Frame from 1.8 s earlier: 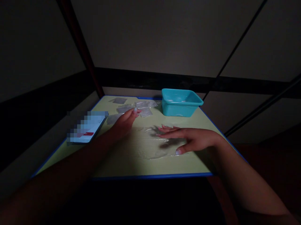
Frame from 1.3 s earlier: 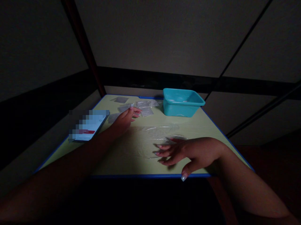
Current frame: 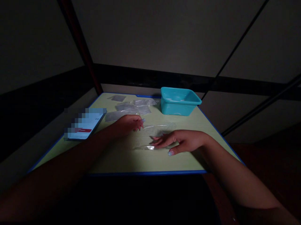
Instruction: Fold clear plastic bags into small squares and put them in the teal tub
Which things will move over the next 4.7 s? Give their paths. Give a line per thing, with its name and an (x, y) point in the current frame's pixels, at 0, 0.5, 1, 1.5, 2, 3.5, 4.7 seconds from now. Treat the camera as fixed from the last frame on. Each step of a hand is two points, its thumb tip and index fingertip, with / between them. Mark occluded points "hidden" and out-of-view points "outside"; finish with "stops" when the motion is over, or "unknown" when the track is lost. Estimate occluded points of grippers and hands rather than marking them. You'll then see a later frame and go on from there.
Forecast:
clear plastic bag: (150, 137) (151, 136) (149, 132) (149, 132) (146, 132) (143, 130) (150, 130)
left hand: (144, 122)/(142, 128) (146, 132)/(143, 132) (141, 127)/(137, 129) (139, 128)/(134, 129) (139, 126)/(134, 128) (129, 124)/(125, 126) (148, 143)/(153, 127)
right hand: (170, 158)/(153, 150) (167, 143)/(155, 140) (165, 132)/(159, 134) (159, 130)/(155, 125) (157, 128)/(157, 129) (157, 127)/(159, 129) (159, 126)/(156, 124)

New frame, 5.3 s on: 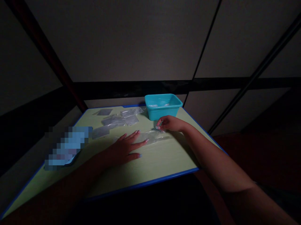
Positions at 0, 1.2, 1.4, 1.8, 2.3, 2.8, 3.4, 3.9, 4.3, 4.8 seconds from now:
right hand: (157, 128)/(157, 128) (165, 135)/(163, 132) (164, 131)/(163, 130) (160, 119)/(160, 124) (159, 135)/(162, 132) (159, 133)/(158, 127) (158, 124)/(158, 125) (156, 124)/(158, 124) (159, 128)/(159, 127) (158, 128)/(158, 125)

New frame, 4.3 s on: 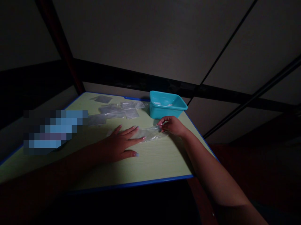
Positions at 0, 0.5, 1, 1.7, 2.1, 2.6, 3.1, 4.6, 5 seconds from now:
right hand: (159, 128)/(159, 126) (158, 128)/(158, 124) (158, 125)/(157, 126) (151, 145)/(143, 133) (159, 138)/(153, 127) (163, 139)/(163, 138) (165, 136)/(167, 136) (168, 139)/(166, 136) (169, 142)/(172, 139)

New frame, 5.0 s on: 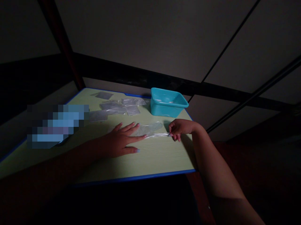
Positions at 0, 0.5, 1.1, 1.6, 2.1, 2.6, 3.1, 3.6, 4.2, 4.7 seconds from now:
clear plastic bag: (146, 130) (146, 130) (144, 131) (140, 131) (143, 131) (144, 131) (145, 131) (142, 132) (143, 131) (132, 132)
left hand: (137, 151)/(145, 137) (137, 149)/(146, 134) (136, 137)/(140, 124) (125, 114)/(137, 114) (136, 125)/(141, 119) (138, 129)/(143, 122) (138, 129)/(142, 121) (134, 123)/(141, 123) (134, 122)/(139, 124) (97, 99)/(122, 109)
right hand: (170, 138)/(173, 135) (169, 136)/(169, 133) (168, 135)/(170, 133) (159, 117)/(160, 120) (134, 153)/(135, 133) (159, 140)/(163, 130) (161, 138)/(167, 129) (159, 138)/(167, 129) (159, 140)/(168, 129) (143, 150)/(143, 129)

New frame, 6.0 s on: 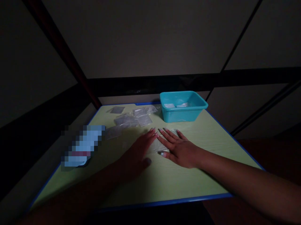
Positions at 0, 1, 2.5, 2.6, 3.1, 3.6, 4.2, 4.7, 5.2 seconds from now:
left hand: (151, 162)/(157, 134) (164, 168)/(161, 141) (163, 164)/(161, 141) (163, 164)/(161, 142) (159, 165)/(157, 143) (153, 158)/(148, 138) (157, 161)/(156, 142) stops

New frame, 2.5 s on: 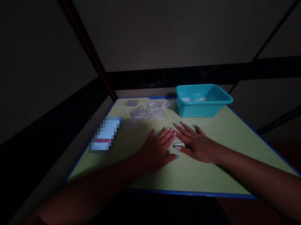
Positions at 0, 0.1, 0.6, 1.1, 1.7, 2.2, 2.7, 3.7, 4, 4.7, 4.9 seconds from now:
clear plastic bag: (174, 138) (175, 138) (169, 137) (168, 137) (171, 137) stops
left hand: (179, 157)/(176, 135) (179, 157)/(176, 136) (173, 158)/(171, 137) (167, 150)/(162, 131) (172, 154)/(171, 136) stops

